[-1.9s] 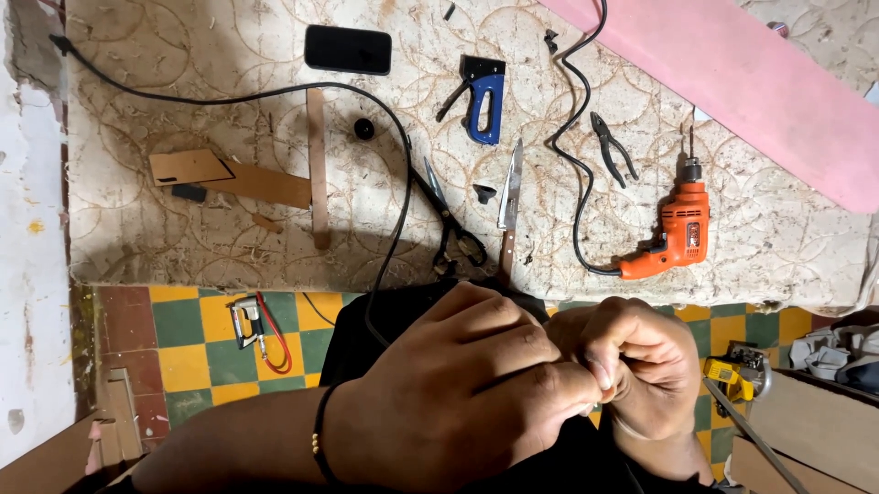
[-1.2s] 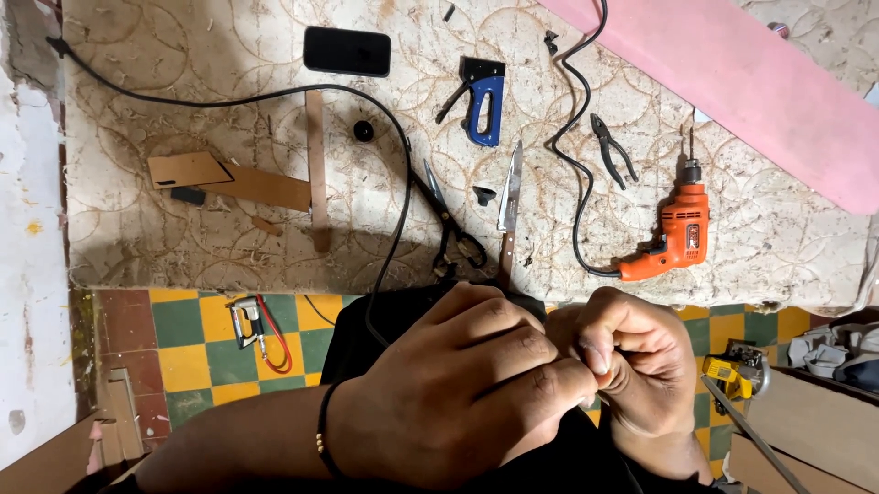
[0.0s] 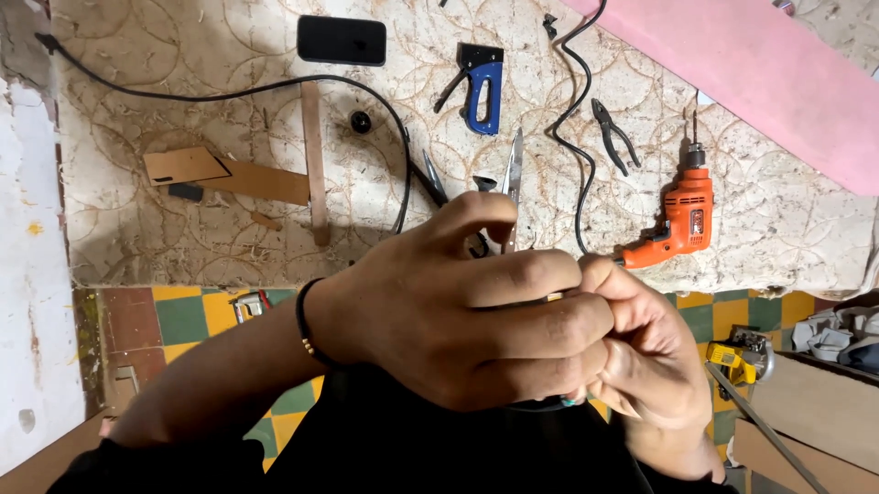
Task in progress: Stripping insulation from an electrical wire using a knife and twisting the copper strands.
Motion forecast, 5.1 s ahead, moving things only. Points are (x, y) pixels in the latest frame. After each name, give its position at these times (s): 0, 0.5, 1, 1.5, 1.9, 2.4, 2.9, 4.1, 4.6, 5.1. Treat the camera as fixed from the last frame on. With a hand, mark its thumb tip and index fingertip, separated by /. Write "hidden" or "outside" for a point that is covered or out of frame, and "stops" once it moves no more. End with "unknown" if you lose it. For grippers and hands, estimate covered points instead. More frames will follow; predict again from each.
black electrical cable with stripped end: (584, 394) (584, 391) (589, 422) (617, 431) (607, 443) (599, 451) (604, 460) (582, 458) (586, 439) (613, 362)
left hand: (578, 374)/(569, 346) (597, 384)/(596, 353) (582, 415)/(587, 402) (612, 425)/(585, 413) (578, 448)/(582, 437) (562, 454)/(583, 442) (565, 453)/(583, 453) (526, 423)/(543, 445) (555, 437)/(573, 435) (598, 398)/(604, 353)
right hand: (602, 358)/(573, 319) (572, 382)/(590, 376) (590, 410)/(590, 406) (590, 405)/(585, 392) (608, 427)/(600, 436) (593, 439)/(591, 430) (577, 427)/(596, 441) (578, 426)/(588, 446) (589, 418)/(586, 431) (614, 369)/(630, 355)

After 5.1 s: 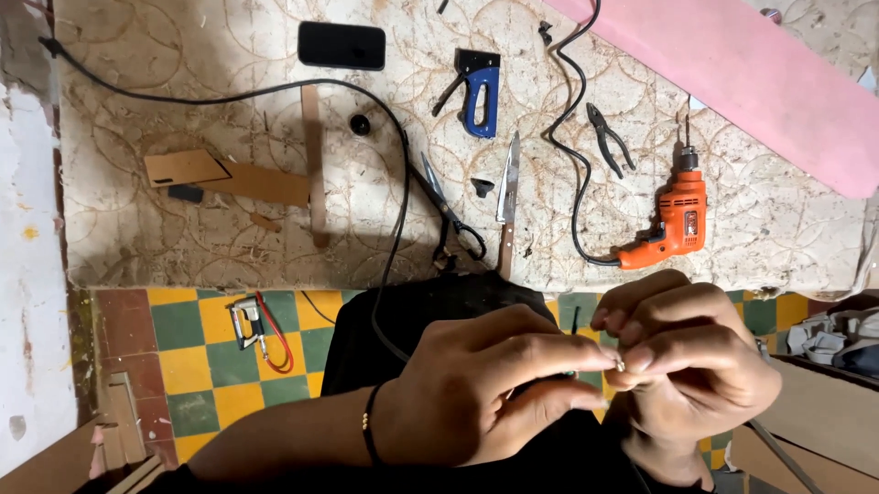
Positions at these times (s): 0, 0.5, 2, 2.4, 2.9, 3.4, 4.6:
black electrical cable with stripped end: (615, 365) (602, 378) (591, 367) (591, 367) (590, 366) (596, 380) (584, 380)
left hand: (601, 401)/(607, 356) (589, 370)/(589, 353) (574, 356)/(566, 349) (571, 366)/(564, 355) (565, 365)/(564, 354) (561, 389)/(584, 365) (572, 379)/(578, 365)
right hand: (616, 371)/(632, 357) (648, 354)/(615, 342) (610, 379)/(606, 364) (611, 375)/(604, 364) (607, 374)/(606, 365) (607, 386)/(604, 379) (597, 382)/(594, 373)

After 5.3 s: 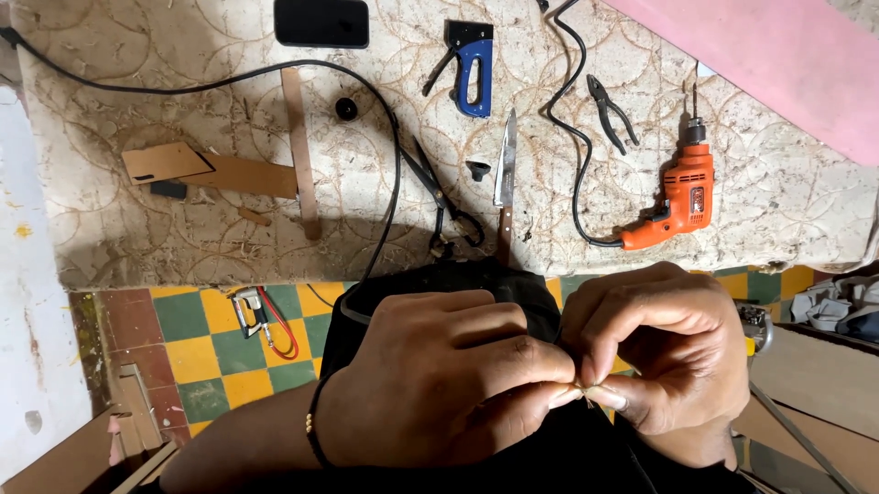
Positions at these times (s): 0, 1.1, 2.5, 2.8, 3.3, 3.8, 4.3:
black electrical cable with stripped end: (582, 390) (586, 390) (587, 377) (586, 373) (587, 368) (590, 361) (594, 370)
left hand: (565, 386)/(574, 375) (544, 393)/(572, 372) (558, 381)/(570, 364) (561, 369)/(567, 356) (563, 369)/(571, 352) (566, 355)/(573, 349) (557, 368)/(580, 353)
right hand: (589, 398)/(592, 379) (580, 411)/(608, 399) (578, 397)/(617, 379) (589, 396)/(602, 382) (594, 395)/(602, 376) (583, 372)/(603, 342) (596, 376)/(606, 357)

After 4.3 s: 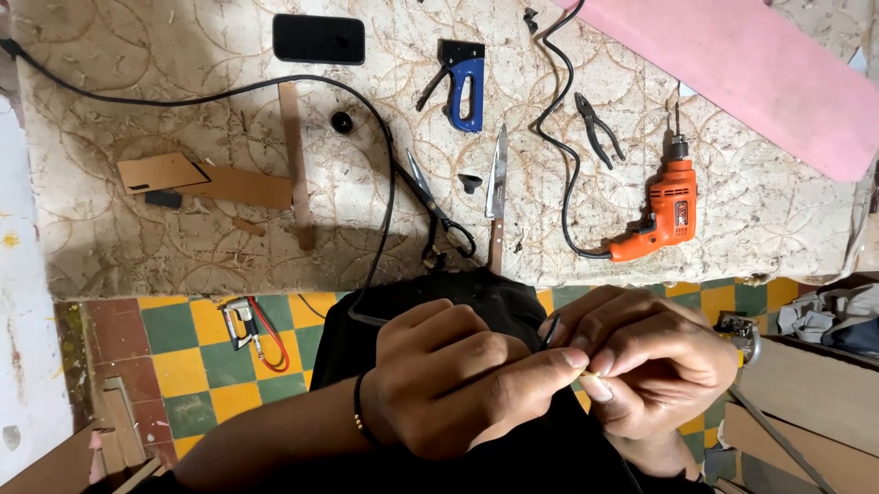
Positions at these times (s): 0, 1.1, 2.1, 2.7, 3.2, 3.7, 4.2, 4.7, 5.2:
black electrical cable with stripped end: (586, 373) (584, 364) (580, 359) (563, 323) (559, 313) (617, 333) (646, 367) (628, 388) (629, 421)
left hand: (551, 370)/(573, 356) (570, 363)/(571, 353) (561, 367)/(555, 352) (536, 324)/(548, 308) (542, 310)/(542, 308) (615, 349)/(664, 345) (661, 374)/(664, 332) (621, 405)/(601, 387) (604, 379)/(613, 435)
right hand: (588, 379)/(598, 362) (593, 379)/(613, 363) (589, 371)/(600, 359) (556, 359)/(573, 290) (567, 312)/(568, 305) (624, 335)/(604, 328) (658, 350)/(628, 342) (661, 385)/(643, 380) (618, 416)/(607, 397)

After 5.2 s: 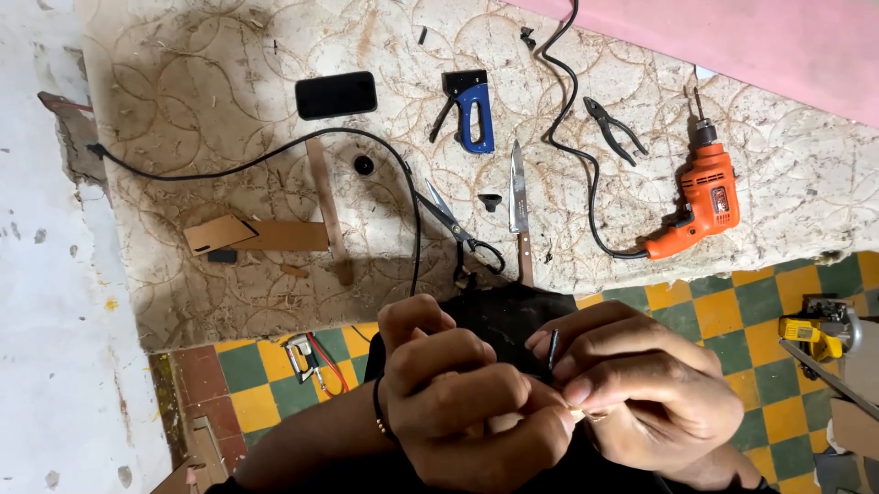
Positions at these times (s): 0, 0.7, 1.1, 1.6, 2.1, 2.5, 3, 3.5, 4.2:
black electrical cable with stripped end: (577, 413) (561, 369) (547, 361) (553, 359) (554, 361) (555, 359) (554, 354) (558, 351) (548, 347)
left hand: (537, 374)/(558, 426) (552, 360)/(549, 348) (526, 361)/(534, 346) (528, 360)/(537, 343) (525, 359)/(541, 345) (533, 358)/(545, 345) (524, 354)/(544, 338) (532, 347)/(547, 335) (532, 353)/(550, 349)
right hand: (570, 409)/(570, 394) (574, 380)/(578, 354) (540, 381)/(563, 354) (551, 380)/(571, 352) (551, 380)/(568, 354) (553, 371)/(572, 350) (544, 367)/(559, 340) (552, 362)/(576, 344) (544, 348)/(558, 340)

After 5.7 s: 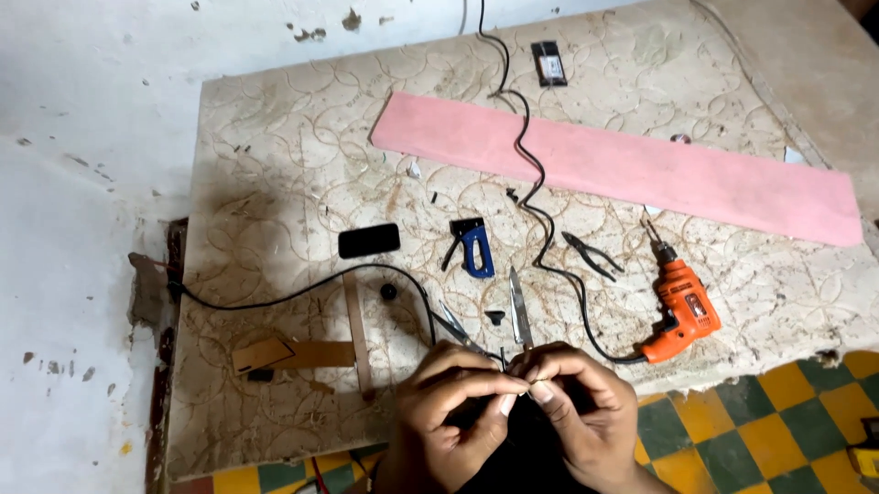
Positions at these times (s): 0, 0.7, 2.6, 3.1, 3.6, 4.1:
black electrical cable with stripped end: (527, 386) (539, 431) (526, 456) (525, 456) (518, 447) (513, 471)
left hand: (508, 389)/(521, 383) (472, 456)/(524, 414) (492, 458)/(508, 488) (496, 470)/(518, 492) (480, 467)/(515, 485) (485, 471)/(521, 473)
right hand: (537, 383)/(533, 380) (547, 440)/(549, 441) outside/(553, 485) (532, 488)/(550, 488) outside/(544, 481) outside/(529, 483)

